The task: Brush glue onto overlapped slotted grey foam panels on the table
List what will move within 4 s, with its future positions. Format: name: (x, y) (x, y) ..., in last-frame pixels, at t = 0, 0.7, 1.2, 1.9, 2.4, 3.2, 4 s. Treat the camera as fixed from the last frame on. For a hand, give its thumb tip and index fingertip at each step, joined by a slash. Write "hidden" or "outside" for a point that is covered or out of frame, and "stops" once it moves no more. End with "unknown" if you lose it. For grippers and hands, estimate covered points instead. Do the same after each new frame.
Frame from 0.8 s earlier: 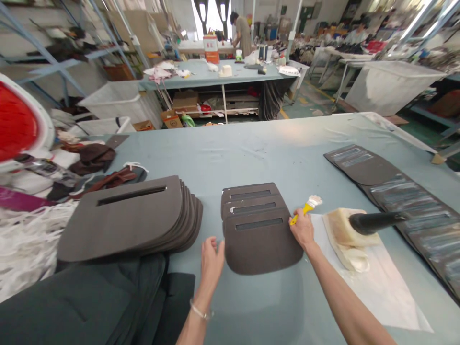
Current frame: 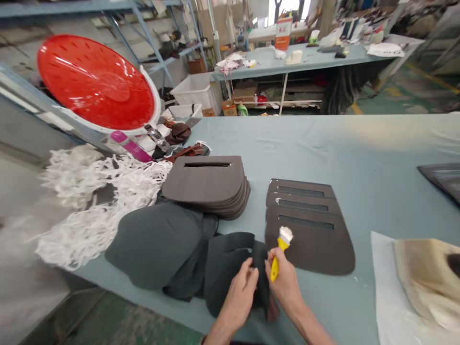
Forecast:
yellow-handled glue brush: (280, 252) (342, 256) (372, 249) (356, 331) outside outside outside
dark green fabric piece: (234, 271) (278, 277) (306, 266) stops
left hand: (252, 268)/(253, 261) (257, 266)/(250, 262) (276, 252)/(267, 236) (327, 254)/(317, 238) outside/(386, 322) outside outside
right hand: (266, 264)/(268, 263) (327, 264)/(324, 258) (360, 260)/(352, 248) (338, 338)/(335, 327) outside outside outside

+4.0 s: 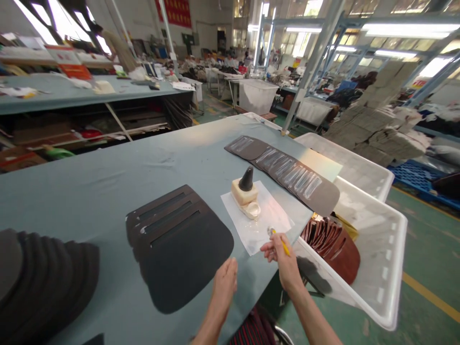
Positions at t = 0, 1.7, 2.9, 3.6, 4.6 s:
yellow-handled glue brush: (282, 244) hidden outside outside outside
left hand: (237, 258)/(234, 275) (91, 344)/(102, 317) outside unknown

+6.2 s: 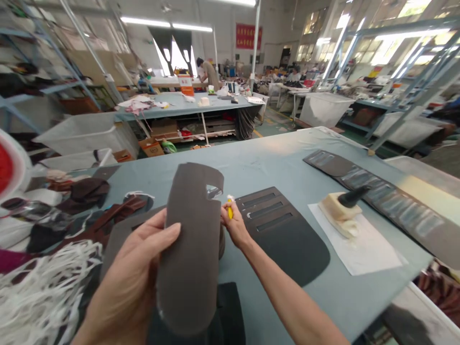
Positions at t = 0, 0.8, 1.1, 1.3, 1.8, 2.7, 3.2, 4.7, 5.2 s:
yellow-handled glue brush: (230, 208) (332, 231) (328, 226) (325, 226) (324, 225) (323, 226) (320, 224) (310, 256) (334, 242)
slotted grey foam panel: (190, 249) (298, 260) (295, 255) (294, 255) (295, 254) (292, 255) (294, 253) (286, 235) (286, 235)
dark green fabric piece: hidden (195, 290) (195, 290) (195, 290) (195, 290) (195, 290) (195, 290) (273, 307) (306, 276)
left hand: (183, 227)/(187, 205) (274, 265)/(262, 266) (273, 260)/(260, 258) (272, 261)/(262, 254) (270, 262)/(262, 254) (270, 261)/(263, 254) (271, 262)/(264, 253) (258, 309)/(235, 311) (284, 285)/(273, 274)
right hand: (222, 208)/(223, 210) (323, 236)/(323, 237) (320, 231)/(319, 232) (318, 230)/(316, 231) (316, 231)/(316, 231) (317, 231)/(316, 230) (315, 231)/(315, 229) (306, 272)/(305, 268) (336, 255)/(328, 248)

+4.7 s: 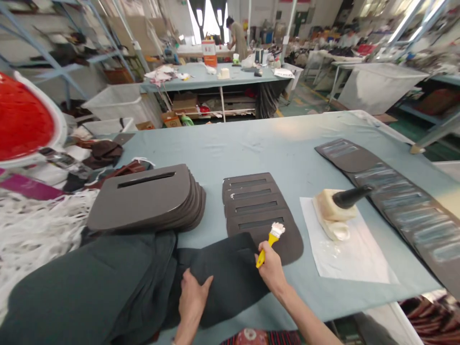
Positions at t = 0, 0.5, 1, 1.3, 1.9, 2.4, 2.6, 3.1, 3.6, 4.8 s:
yellow-handled glue brush: (269, 244) (307, 239) (301, 227) (194, 186) (82, 166) (178, 162) (174, 194) (82, 228) (73, 187) (180, 178)
dark green fabric piece: (223, 278) (265, 262) (265, 264) (229, 244) stops
left hand: (207, 275)/(189, 271) (235, 263)/(230, 251) (221, 256)/(218, 247) (142, 221)/(136, 211) (129, 220)/(129, 207) (128, 218)/(131, 207) (129, 218)/(131, 207) (68, 210)/(85, 205) (101, 214)/(107, 206) (134, 192)/(141, 187)
right hand: (259, 258)/(259, 254) (305, 252)/(299, 243) (284, 230)/(290, 227) (185, 187)/(192, 183) (76, 166)/(81, 167) (176, 160)/(181, 163) (170, 187)/(176, 194) (78, 232)/(78, 230) (71, 187)/(70, 186) (172, 176)/(175, 177)

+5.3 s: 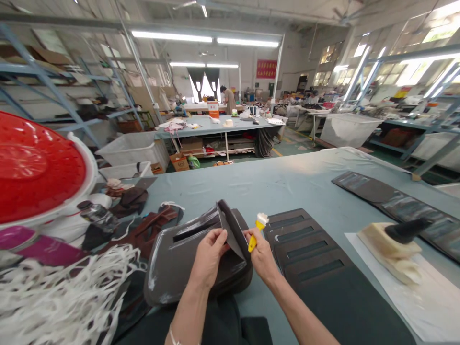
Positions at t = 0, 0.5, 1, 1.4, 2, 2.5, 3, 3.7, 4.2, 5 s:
yellow-handled glue brush: (257, 233) (258, 238) (371, 280) (424, 299) (384, 273) (383, 273) (381, 274) (380, 271) (381, 271) (388, 278)
slotted grey foam panel: (201, 251) (213, 244) (327, 335) outside (364, 331) (362, 331) (361, 333) (365, 329) (365, 329) (375, 319)
left hand: (228, 230)/(230, 232) (230, 258)/(221, 254) (310, 326)/(292, 301) outside outside/(317, 325) (332, 342)/(315, 324) (332, 342)/(315, 324) (326, 338)/(314, 320) (327, 337)/(312, 320) outside
right hand: (249, 235)/(243, 237) (252, 249)/(247, 250) (364, 284)/(362, 278) (411, 304)/(410, 303) (379, 285)/(373, 281) (377, 282)/(372, 278) (378, 284)/(372, 278) (376, 283)/(370, 278) (379, 286)/(372, 279) (373, 289)/(374, 289)

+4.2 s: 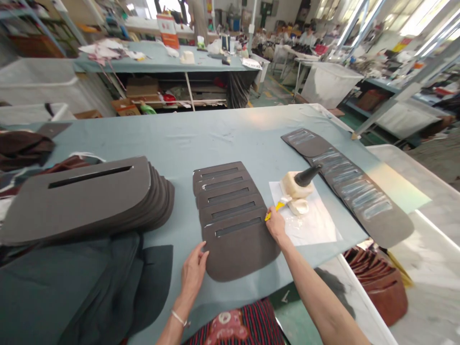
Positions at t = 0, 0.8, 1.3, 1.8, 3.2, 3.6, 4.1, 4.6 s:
yellow-handled glue brush: (277, 208) (274, 211) (198, 250) (231, 247) hidden (320, 212) (307, 222) (154, 184)
dark green fabric piece: (68, 292) outside (108, 304) (187, 280) (246, 264) (246, 264) (246, 264) hidden
left hand: (207, 251)/(205, 243) (71, 300)/(52, 295) (175, 278)/(176, 265) (172, 274)/(156, 268) unknown
right hand: (272, 218)/(269, 213) (261, 220)/(262, 220) (185, 272)/(189, 265) (227, 270)/(222, 261) unknown

